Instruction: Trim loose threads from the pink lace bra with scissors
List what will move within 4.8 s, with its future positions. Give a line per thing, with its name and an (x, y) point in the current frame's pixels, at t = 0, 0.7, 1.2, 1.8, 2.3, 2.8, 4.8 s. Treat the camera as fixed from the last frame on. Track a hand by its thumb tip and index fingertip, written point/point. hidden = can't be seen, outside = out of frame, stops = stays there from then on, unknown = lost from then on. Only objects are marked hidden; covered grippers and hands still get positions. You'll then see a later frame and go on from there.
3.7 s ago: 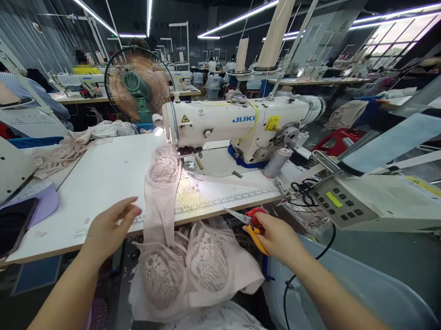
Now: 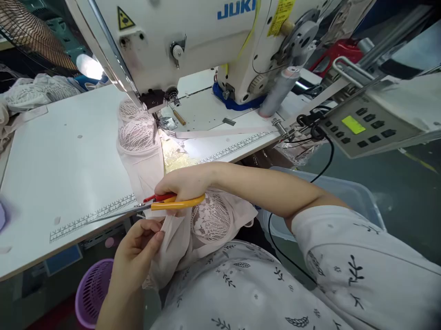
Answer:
red and yellow handled scissors: (150, 205) (136, 212) (138, 213) (191, 231) (185, 234) (199, 224) (234, 203)
pink lace bra: (183, 238) (189, 230) (191, 229) (170, 243) (167, 249) (178, 265) (200, 245)
left hand: (162, 231)/(158, 233) (159, 231)/(152, 235) (162, 221)/(158, 213) (156, 228)/(156, 236) (156, 228)/(156, 240) (193, 247)/(189, 239) (190, 223)/(180, 191)
right hand: (172, 216)/(174, 204) (160, 221)/(163, 211) (161, 217)/(163, 208) (195, 256)/(212, 239) (184, 257)/(204, 243) (199, 246)/(207, 238) (224, 218)/(227, 211)

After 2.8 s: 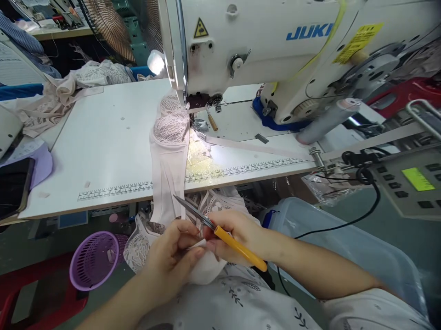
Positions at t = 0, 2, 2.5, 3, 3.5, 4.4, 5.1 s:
red and yellow handled scissors: (212, 226) (250, 219) (244, 201) (239, 199) (239, 228) (236, 227) (238, 241)
pink lace bra: (189, 257) (215, 246) (216, 244) (213, 245) (206, 233) (205, 235) (195, 243)
left hand: (200, 246)/(198, 237) (205, 222)/(206, 190) (221, 220)/(223, 198) (224, 216)/(223, 226) (195, 204)/(190, 204) (186, 209)/(182, 205) (186, 209)/(184, 217)
right hand: (208, 247)/(217, 243) (237, 229)/(241, 224) (225, 214)/(234, 208) (220, 213)/(227, 204) (224, 246)/(232, 229) (226, 241)/(238, 233) (219, 243)/(233, 242)

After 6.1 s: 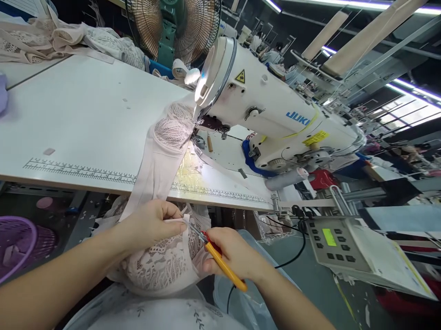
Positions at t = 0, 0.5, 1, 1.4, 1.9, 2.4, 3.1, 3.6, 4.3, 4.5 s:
red and yellow handled scissors: (207, 243) (206, 243) (200, 244) (206, 235) (190, 272) (184, 278) (191, 259) (191, 245) (193, 241) (193, 241)
pink lace bra: (165, 261) (167, 260) (168, 263) (169, 260) (158, 260) (112, 282) (158, 294) (165, 270) (172, 263) (173, 262)
left hand: (187, 228)/(175, 235) (189, 226)/(176, 231) (188, 226)/(173, 230) (189, 226)/(174, 234) (160, 219)/(156, 226) (64, 242)/(67, 249) (136, 264)/(143, 270) (149, 247)/(155, 254) (156, 240)/(167, 244) (158, 241)/(170, 245)
right hand: (195, 270)/(218, 251) (198, 261)/(216, 257) (191, 258)/(212, 255) (192, 246)/(213, 248) (194, 272)/(200, 272) (192, 281)/(199, 283) (187, 278)/(204, 265) (186, 263)/(203, 251) (192, 254)/(203, 247) (192, 252)/(204, 247)

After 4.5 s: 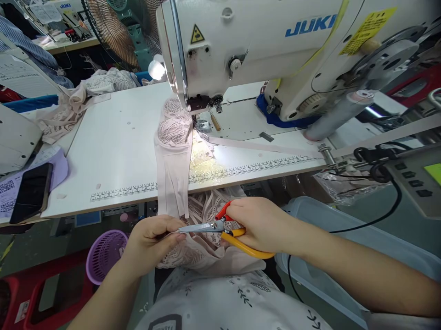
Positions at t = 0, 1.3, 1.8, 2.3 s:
red and yellow handled scissors: (220, 226) (205, 281) (207, 255) (269, 225)
pink lace bra: (200, 249) (163, 280) (175, 258) (198, 257)
right hand: (221, 237)/(235, 229) (229, 274)/(225, 281) (238, 253)/(216, 246) (262, 231)/(275, 237)

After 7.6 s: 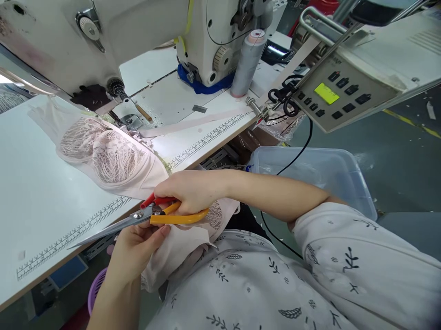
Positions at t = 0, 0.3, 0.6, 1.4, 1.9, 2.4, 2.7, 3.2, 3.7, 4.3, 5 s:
red and yellow handled scissors: (150, 215) (147, 217) (145, 208) (195, 238) (187, 237) (191, 214) (159, 231) (160, 227) (218, 170) (174, 245) (180, 226)
pink lace bra: (179, 246) (180, 246) (178, 246) (174, 240) (171, 245) (165, 253) (164, 264) (163, 264) (171, 254) (158, 281) (145, 283)
left hand: (169, 226)/(167, 217) (171, 223)/(166, 218) (163, 226)/(162, 222) (154, 232)/(156, 233) (155, 229)/(154, 233) (150, 237)/(150, 237) (148, 242)/(142, 230) (152, 254)/(153, 242) (151, 258)/(156, 260) (146, 277)/(153, 272) (111, 255)/(102, 228)
right hand: (176, 213)/(175, 205) (175, 215)/(173, 208) (169, 210)/(170, 201) (201, 267)/(217, 247) (192, 262)/(210, 245) (188, 240)/(209, 220) (168, 249)/(180, 232) (177, 238)/(187, 228) (214, 188)/(223, 189) (195, 242)/(194, 241) (184, 236)/(193, 227)

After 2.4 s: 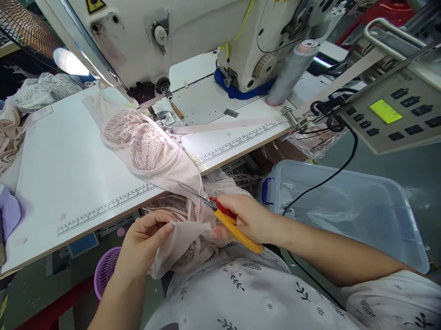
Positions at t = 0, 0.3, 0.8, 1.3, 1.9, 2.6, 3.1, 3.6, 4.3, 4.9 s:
red and yellow handled scissors: (215, 209) (186, 217) (191, 213) (248, 172) (195, 234) (202, 218) (164, 204) (168, 194) (208, 137) (208, 137)
pink lace bra: (185, 240) (183, 250) (184, 249) (189, 243) (174, 264) (165, 262) (167, 269) (171, 257) (161, 250) (159, 249)
left hand: (173, 222)/(172, 223) (172, 226)/(167, 214) (171, 238)/(174, 228) (169, 242)/(173, 245) (164, 258)/(170, 255) (141, 230)/(138, 204) (162, 224)/(158, 203) (158, 219)/(162, 225) (136, 235)/(128, 232) (131, 226)/(124, 225)
right hand: (207, 234)/(229, 219) (189, 237)/(202, 224) (201, 228)/(212, 221) (239, 189)/(249, 192) (212, 238)/(213, 236) (203, 229)/(213, 223) (163, 231)/(171, 211) (168, 207)/(178, 196) (183, 240)/(169, 217) (176, 234)/(183, 233)

